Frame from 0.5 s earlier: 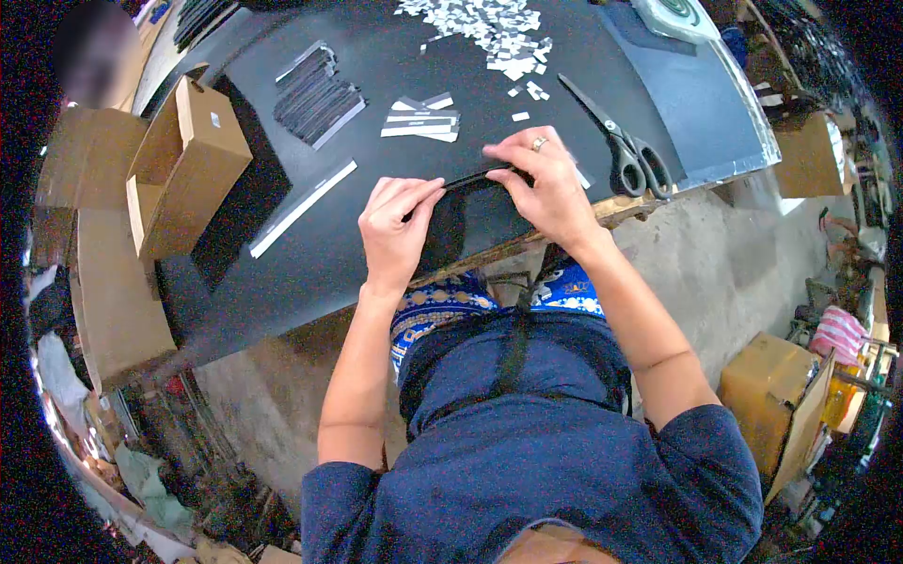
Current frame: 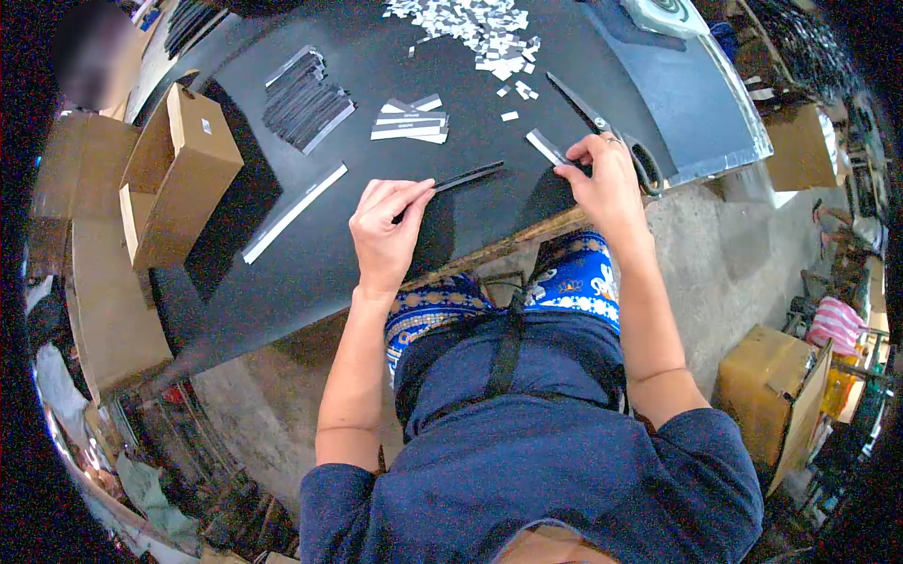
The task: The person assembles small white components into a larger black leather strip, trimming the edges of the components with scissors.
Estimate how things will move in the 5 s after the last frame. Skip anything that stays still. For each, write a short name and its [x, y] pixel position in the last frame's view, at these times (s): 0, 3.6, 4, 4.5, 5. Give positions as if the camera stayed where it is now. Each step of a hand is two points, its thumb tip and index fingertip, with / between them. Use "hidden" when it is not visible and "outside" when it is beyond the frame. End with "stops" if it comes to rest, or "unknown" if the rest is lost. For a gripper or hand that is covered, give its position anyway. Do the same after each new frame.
short grey-and-white template strip: [550, 151] [447, 186] [448, 183] [452, 182] [467, 182]
left hand: [428, 195]/[429, 181] [424, 194]/[427, 181] [423, 195]/[426, 182] [445, 201]/[441, 173] [443, 189]/[450, 172]
right hand: [564, 170]/[577, 155] [467, 185]/[468, 180] [465, 180]/[461, 172] [468, 177]/[460, 172] [475, 181]/[465, 155]

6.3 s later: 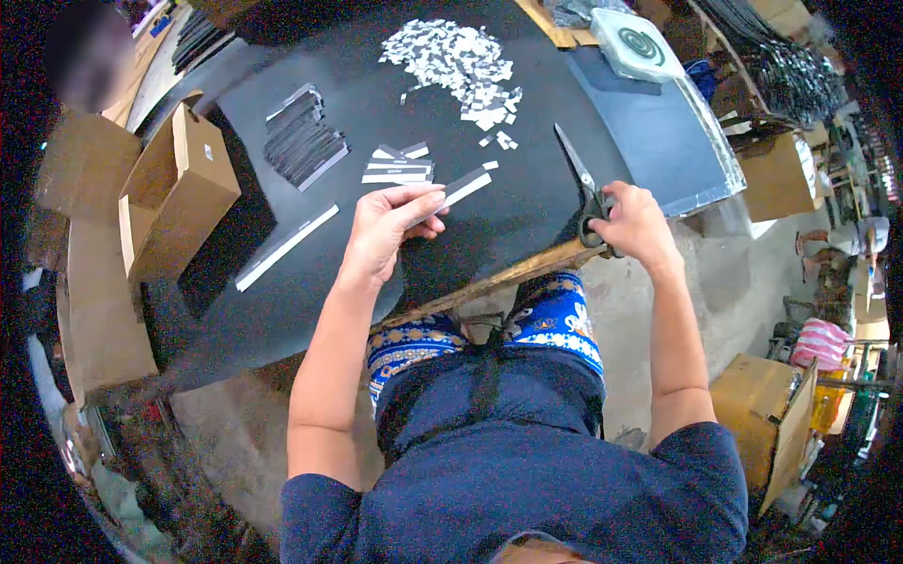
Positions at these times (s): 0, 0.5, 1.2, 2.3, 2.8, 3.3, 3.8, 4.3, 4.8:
black-handled scissors: [588, 190] [542, 216] [507, 227] [533, 222] [536, 205] [545, 188] [532, 218] [520, 262] [518, 263]
short bundle of black-and-white strips: [460, 189] [455, 176] [461, 193] [474, 197] [500, 238] [486, 197] [475, 222] [455, 252] [450, 255]
short grey-and-white template strip: [456, 192] [450, 179] [456, 196] [470, 199] [504, 240] [486, 197] [475, 226] [451, 257] [447, 260]
left hand: [437, 196]/[441, 193] [426, 187]/[432, 185] [442, 195]/[447, 192] [464, 194]/[469, 192] [501, 231]/[502, 217] [477, 194]/[487, 186] [474, 199]/[485, 200] [472, 233]/[474, 238] [473, 239]/[473, 244]
right hand: [597, 220]/[611, 186] [548, 254]/[548, 233] [506, 263]/[512, 235] [523, 256]/[529, 226] [521, 245]/[529, 205] [514, 222]/[535, 191] [517, 249]/[532, 215] [522, 311]/[528, 276] [518, 308]/[525, 273]

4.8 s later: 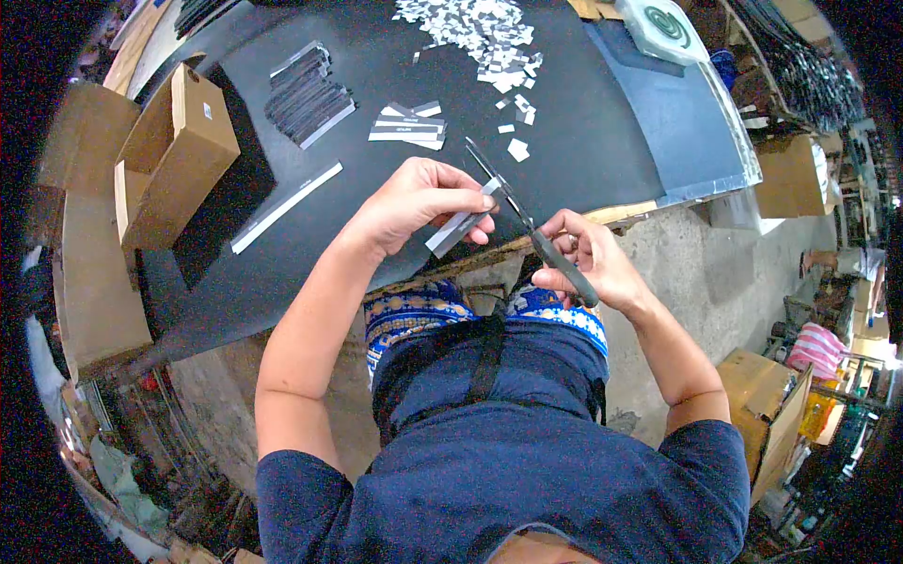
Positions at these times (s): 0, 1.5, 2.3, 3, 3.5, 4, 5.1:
black-handled scissors: [533, 231] [579, 186] [605, 147] stops
short bundle of black-and-white strips: [461, 219] [494, 189] [453, 171] [408, 191] [404, 121] [406, 129] [406, 129]
short grey-and-white template strip: [457, 224] [504, 186] [444, 178] [461, 171] [457, 200] [474, 202] [499, 189]
long bundle of black-and-white strips: [285, 206] [285, 206] [285, 206] [285, 206] [285, 206] [286, 200] [372, 217]
left hand: [487, 203]/[486, 208] [522, 168]/[521, 179] [458, 149]/[456, 153] [405, 167]/[402, 174] [390, 118]/[368, 104] [302, 197]/[290, 183] [396, 207]/[394, 192]
right hand: [531, 279]/[540, 243] [568, 228]/[582, 197] [458, 204]/[473, 196] [472, 191]/[476, 177] [488, 195]/[490, 189] [508, 195]/[506, 188] [462, 208]/[471, 124]

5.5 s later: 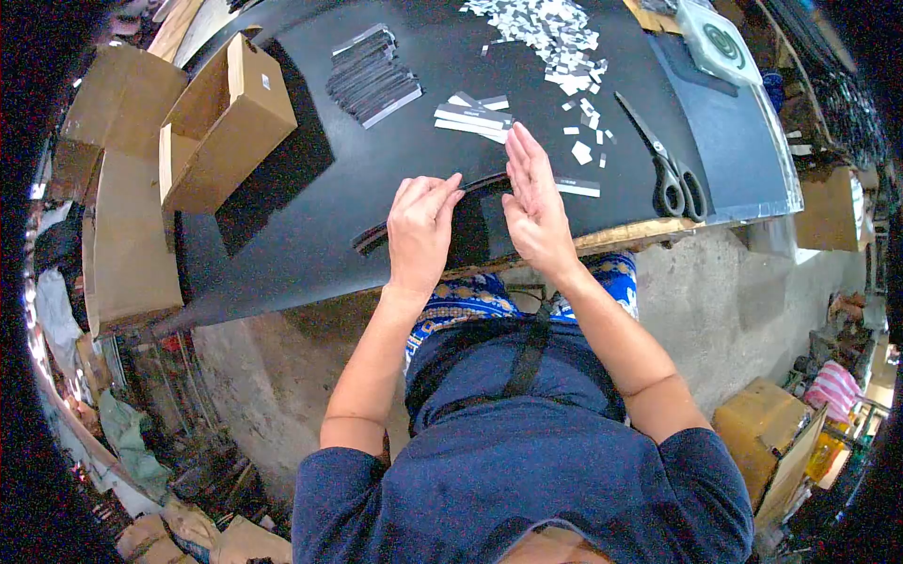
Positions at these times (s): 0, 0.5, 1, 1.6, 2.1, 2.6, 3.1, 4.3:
short grey-and-white template strip: [571, 186] [571, 186] [571, 186] [571, 186] [571, 186] [572, 184] [573, 182] [503, 196]
long bundle of black-and-white strips: [433, 202] [433, 201] [431, 201] [432, 202] [444, 199] [466, 204] [478, 201] [468, 203]
left hand: [458, 195]/[457, 177] [457, 196]/[460, 178] [455, 196]/[458, 179] [451, 198]/[460, 180] [447, 203]/[452, 183] [467, 210]/[474, 195] stops
right hand: [513, 207]/[519, 126] [511, 206]/[516, 128] [511, 195]/[508, 129] [504, 187]/[489, 158] [504, 183]/[498, 177] [529, 193]/[521, 188] [592, 189]/[591, 172] [512, 206]/[515, 200]

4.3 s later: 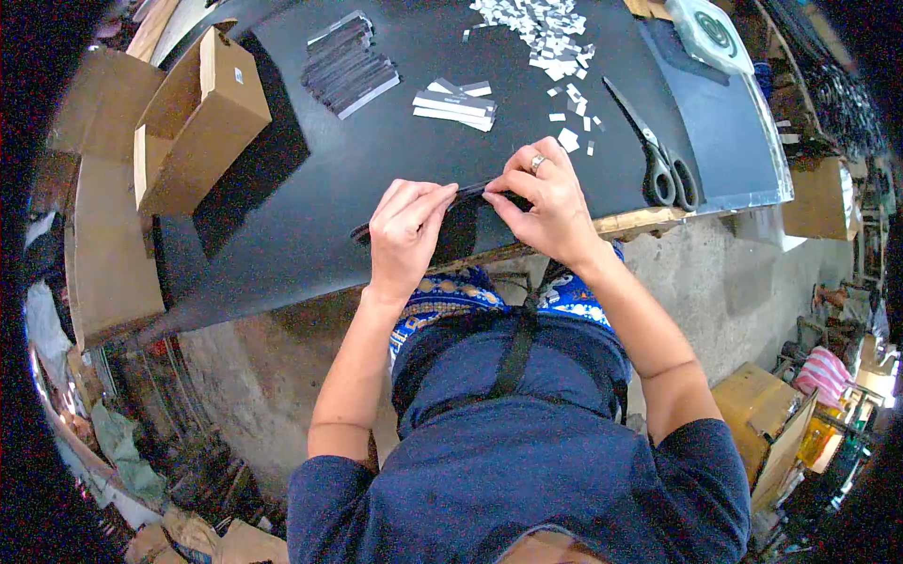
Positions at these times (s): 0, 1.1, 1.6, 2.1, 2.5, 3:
right hand: [496, 197]/[499, 191] [494, 194]/[498, 189] [498, 193]/[500, 186] [497, 191]/[498, 186] [496, 188]/[489, 173] [497, 190]/[486, 168]

